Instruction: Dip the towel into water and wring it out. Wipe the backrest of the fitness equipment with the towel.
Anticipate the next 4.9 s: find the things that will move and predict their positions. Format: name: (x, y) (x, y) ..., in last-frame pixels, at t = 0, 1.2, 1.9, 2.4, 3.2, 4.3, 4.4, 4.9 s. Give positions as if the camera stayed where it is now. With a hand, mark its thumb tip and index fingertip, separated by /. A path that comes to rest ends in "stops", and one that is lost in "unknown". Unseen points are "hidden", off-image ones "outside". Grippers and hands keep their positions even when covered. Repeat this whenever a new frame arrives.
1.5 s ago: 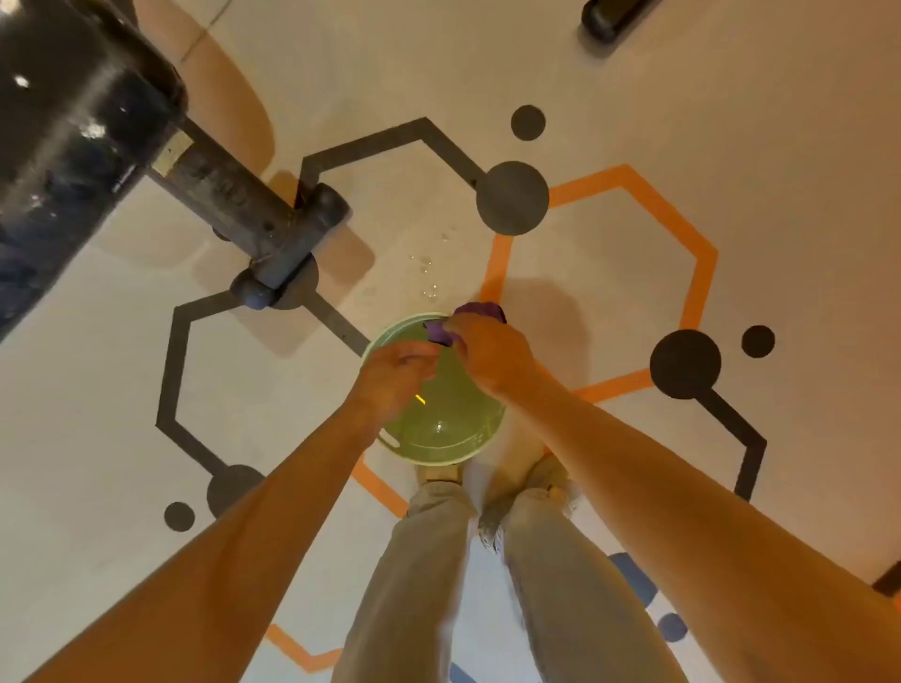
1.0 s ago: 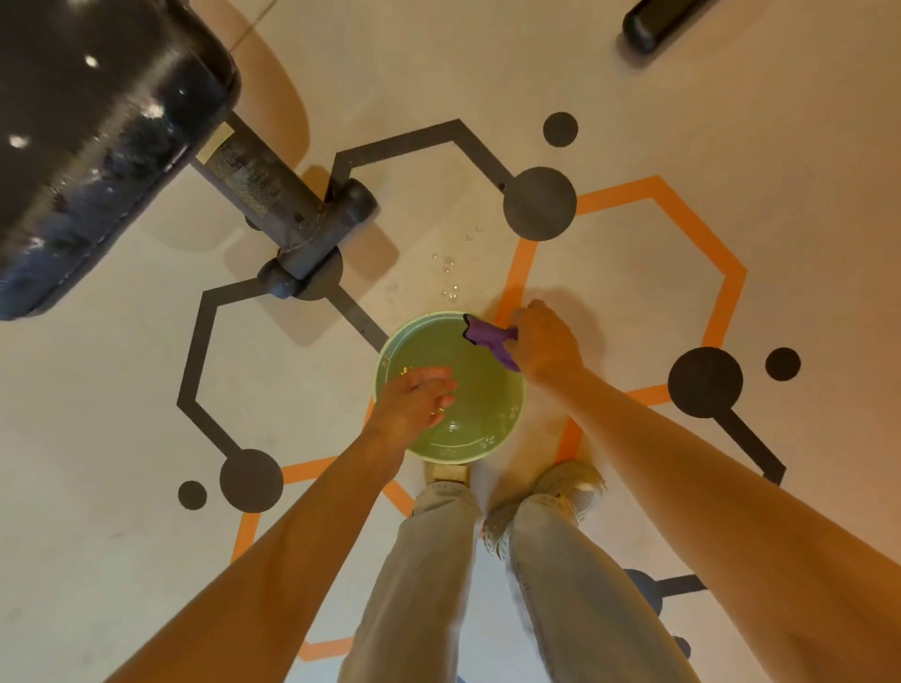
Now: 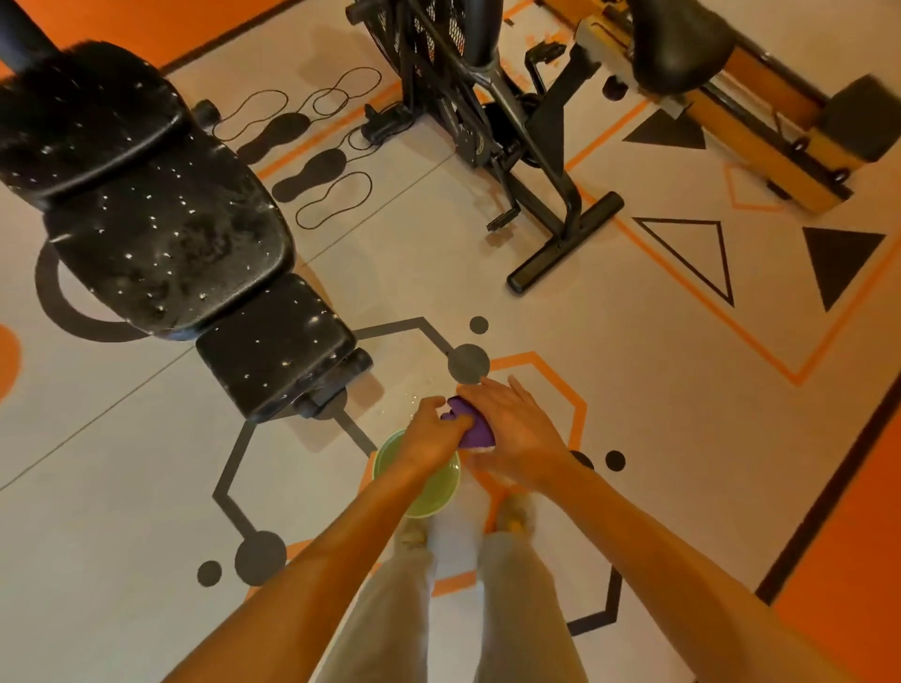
purple towel: (472, 424) (619, 256) (456, 86) (278, 18) (121, 27) (89, 48) (80, 43) (71, 38)
left hand: (465, 417)/(444, 399) (423, 453)/(433, 442) (344, 192)/(354, 180) (251, 148)/(255, 134) (96, 68)/(100, 70) (74, 89)/(51, 86) stops
right hand: (456, 452)/(457, 388) (613, 254)/(629, 268) (451, 89)/(459, 92) (279, 17)/(282, 16) (113, 9)/(117, 14) (96, 68)/(81, 58) (86, 60)/(73, 52) (69, 47)/(61, 37)

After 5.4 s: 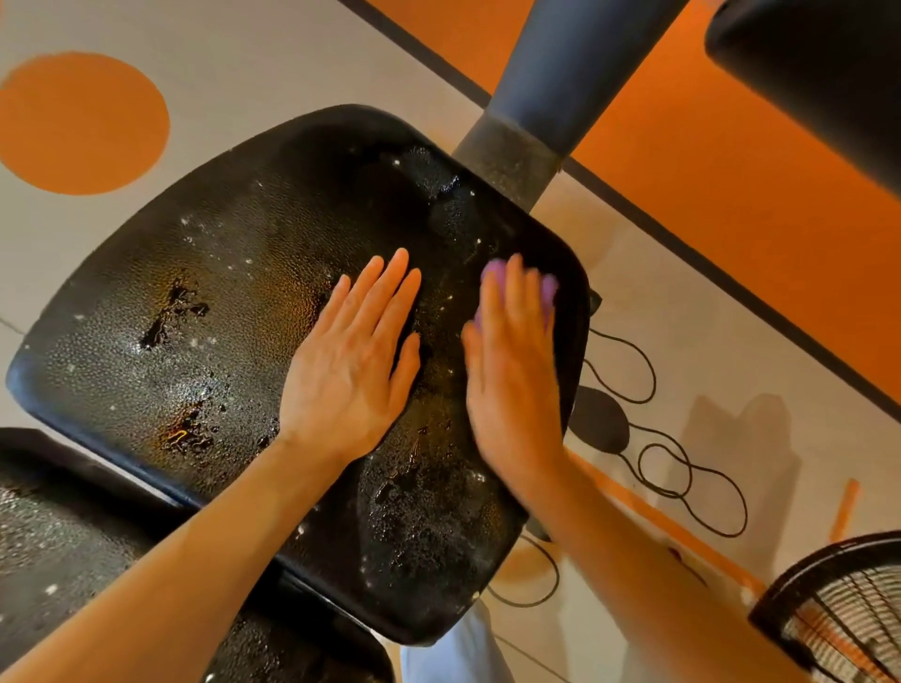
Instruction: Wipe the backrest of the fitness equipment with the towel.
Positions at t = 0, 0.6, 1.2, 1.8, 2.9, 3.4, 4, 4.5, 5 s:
purple towel: (517, 287) (524, 208) (453, 275) (460, 181) (376, 114) (488, 180) (547, 222) (528, 204) (314, 153)
left hand: (414, 332)/(408, 268) (415, 333)/(410, 267) (323, 280)/(308, 213) (320, 279)/(307, 212) (254, 258)/(237, 189) (253, 258)/(234, 192) (253, 257)/(234, 190) (252, 255)/(231, 187) (189, 302)/(108, 230)
right hand: (474, 326)/(503, 275) (501, 218)/(527, 179) (434, 307)/(444, 250) (432, 209)/(457, 166) (351, 138)/(367, 95) (485, 179)/(488, 172) (555, 226)/(554, 214) (529, 196)/(524, 186) (290, 192)/(270, 135)

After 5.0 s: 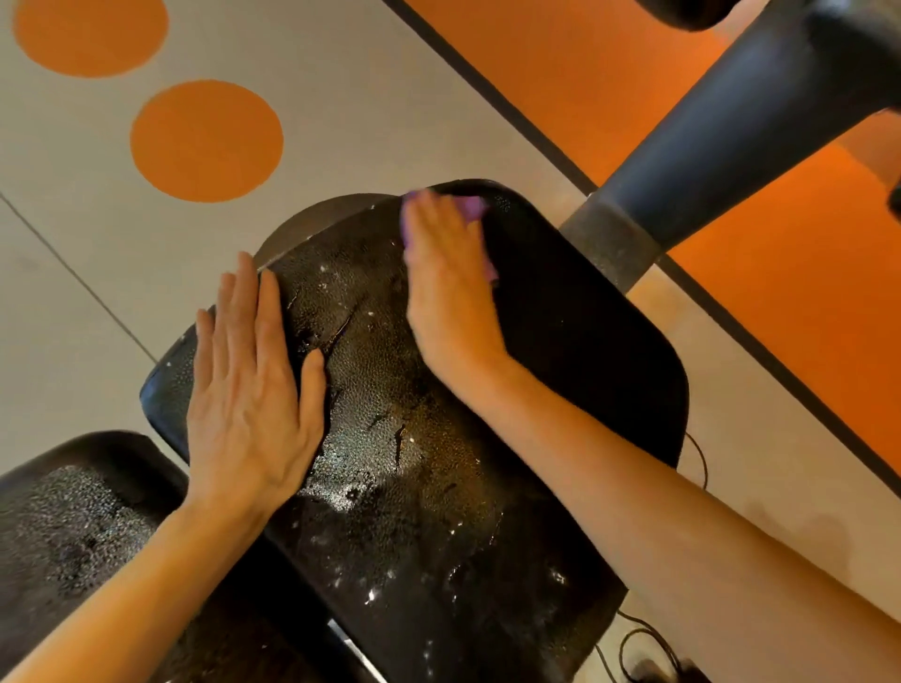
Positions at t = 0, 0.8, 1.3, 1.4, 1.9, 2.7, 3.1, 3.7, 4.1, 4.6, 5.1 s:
purple towel: (448, 223) (328, 235) (456, 168) (427, 192) (401, 376) (388, 413) (319, 330) (361, 231) (378, 232) (226, 311) (191, 355)
left hand: (316, 347)/(262, 271) (306, 345)/(263, 278) (304, 345)/(262, 275) (305, 346)/(263, 276) (304, 345)/(262, 275) (296, 355)/(257, 279) (182, 432)/(131, 359) (181, 429)/(130, 361) (179, 427)/(128, 358) (179, 427)/(125, 358) (151, 529)/(82, 455)
right hand: (418, 254)/(412, 201) (325, 276)/(309, 220) (441, 185)/(450, 144) (410, 221)/(419, 171) (380, 432)/(385, 356) (377, 463)/(378, 391) (302, 384)/(302, 315) (338, 259)/(351, 201) (357, 259)/(371, 199) (224, 352)/(206, 283) (172, 403)/(165, 334)

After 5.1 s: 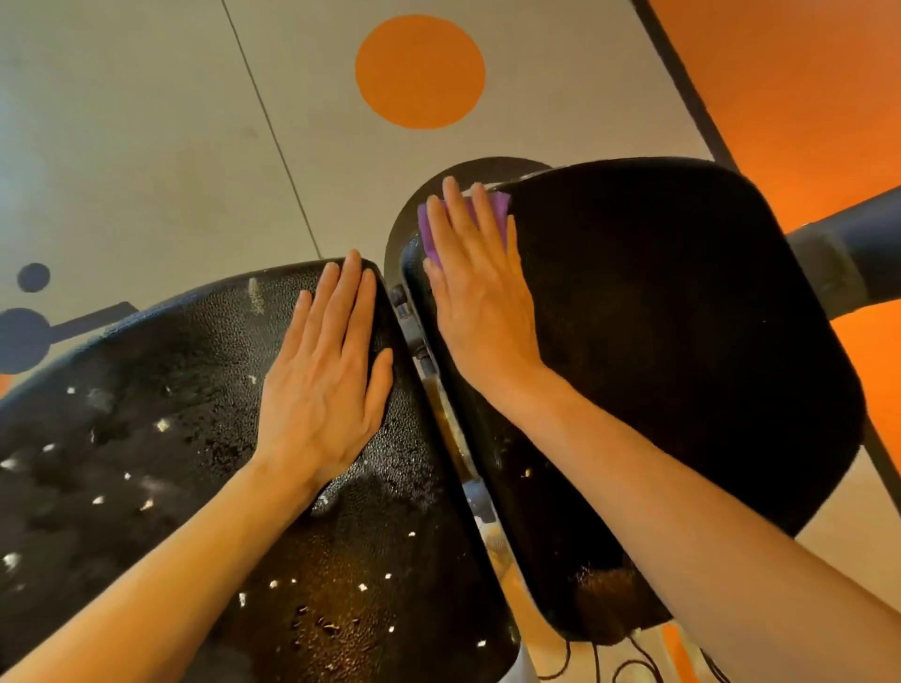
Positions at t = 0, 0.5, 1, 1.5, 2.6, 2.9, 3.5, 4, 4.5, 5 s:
purple towel: (463, 224) (440, 265) (490, 410) (519, 442) (632, 274) (583, 400) (527, 441) (581, 540) (637, 535) (793, 426)
left hand: (388, 346)/(363, 269) (388, 346)/(358, 267) (386, 345)/(358, 268) (384, 346)/(360, 270) (420, 426)/(415, 352) (421, 427)/(416, 354) (421, 428)/(420, 356) (518, 536)/(524, 453) (534, 554)/(529, 453) (540, 556)/(530, 452)
right hand: (439, 255)/(447, 201) (435, 319)/(421, 259) (496, 462)/(463, 402) (509, 491)/(496, 426) (597, 296)/(628, 247) (552, 424)/(570, 371) (515, 488)/(527, 424) (549, 587)/(574, 517) (628, 572)/(637, 515) (756, 434)/(784, 396)

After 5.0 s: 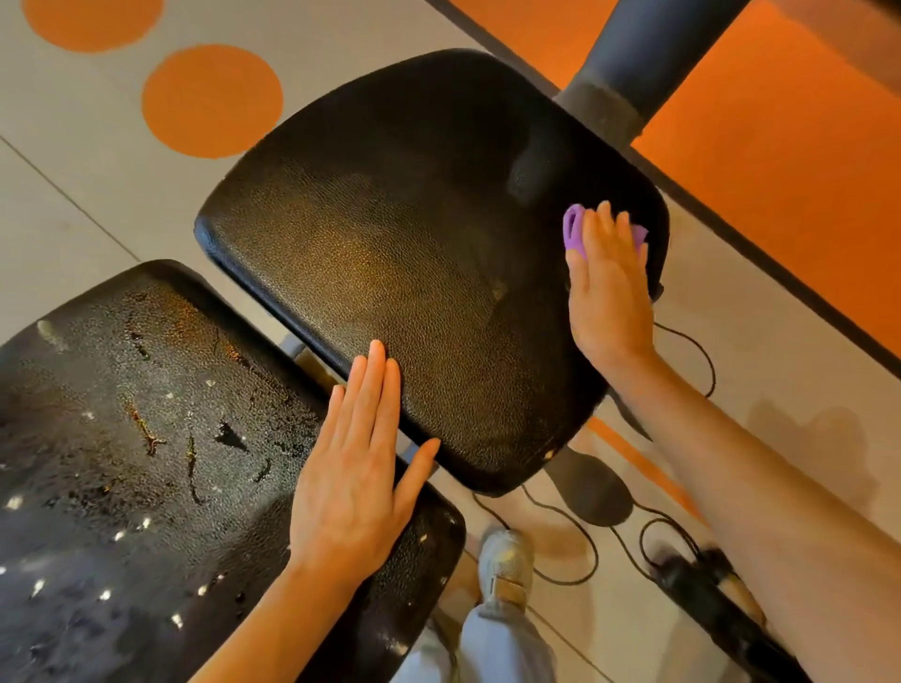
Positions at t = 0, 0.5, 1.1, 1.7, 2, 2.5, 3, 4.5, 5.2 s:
purple towel: (600, 231) (527, 232) (516, 304) (576, 321) (597, 284) (537, 456) (545, 437) (597, 429) (667, 279)
left hand: (437, 436)/(392, 356) (438, 438)/(392, 357) (442, 442)/(393, 359) (449, 445)/(398, 358) (449, 451)/(399, 358) (480, 436)/(479, 360) (480, 436)/(479, 360) (593, 328)/(603, 274) (586, 320)/(607, 270)
right hand: (575, 252)/(585, 211) (500, 262)/(517, 212) (527, 335)/(509, 290) (547, 362)/(565, 300) (588, 306)/(589, 261) (498, 477)/(543, 431) (543, 456)/(585, 421) (570, 451)/(616, 415) (670, 286)/(669, 259)

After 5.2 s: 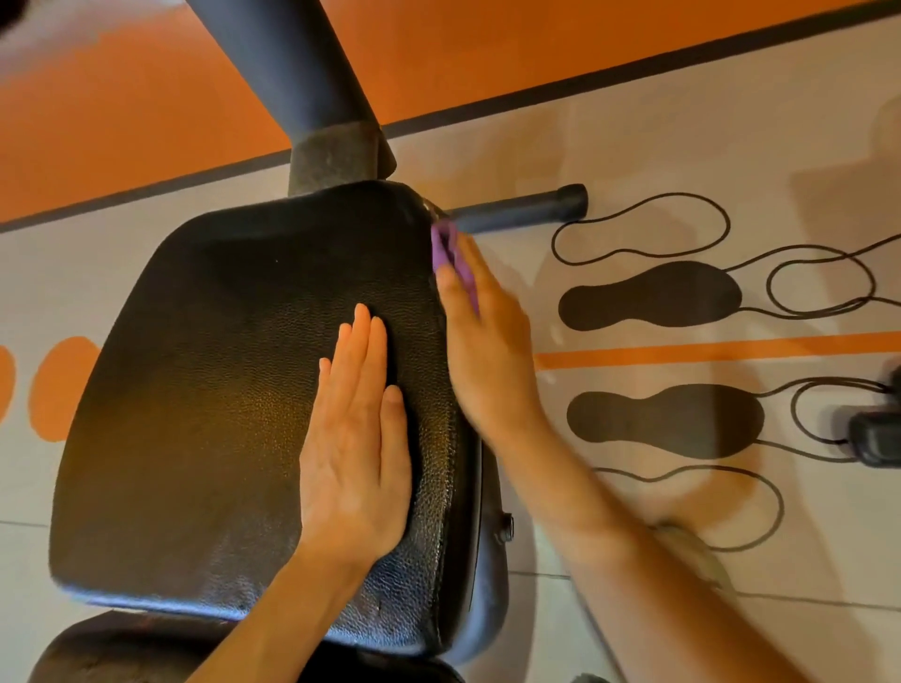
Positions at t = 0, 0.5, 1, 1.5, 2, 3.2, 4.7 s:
purple towel: (450, 256) (443, 309) (426, 238) (408, 180) (380, 169) (169, 257) (112, 307)
left hand: (389, 384)/(373, 317) (389, 385)/(373, 317) (392, 383)/(378, 315) (390, 384)/(375, 316) (389, 385)/(372, 316) (135, 445)/(110, 396) (151, 422)/(129, 386)
right hand: (449, 266)/(442, 234) (429, 328)/(436, 268) (428, 247)/(415, 209) (405, 184)/(392, 171) (373, 163)/(370, 176) (156, 272)/(152, 235) (96, 312)/(126, 317)

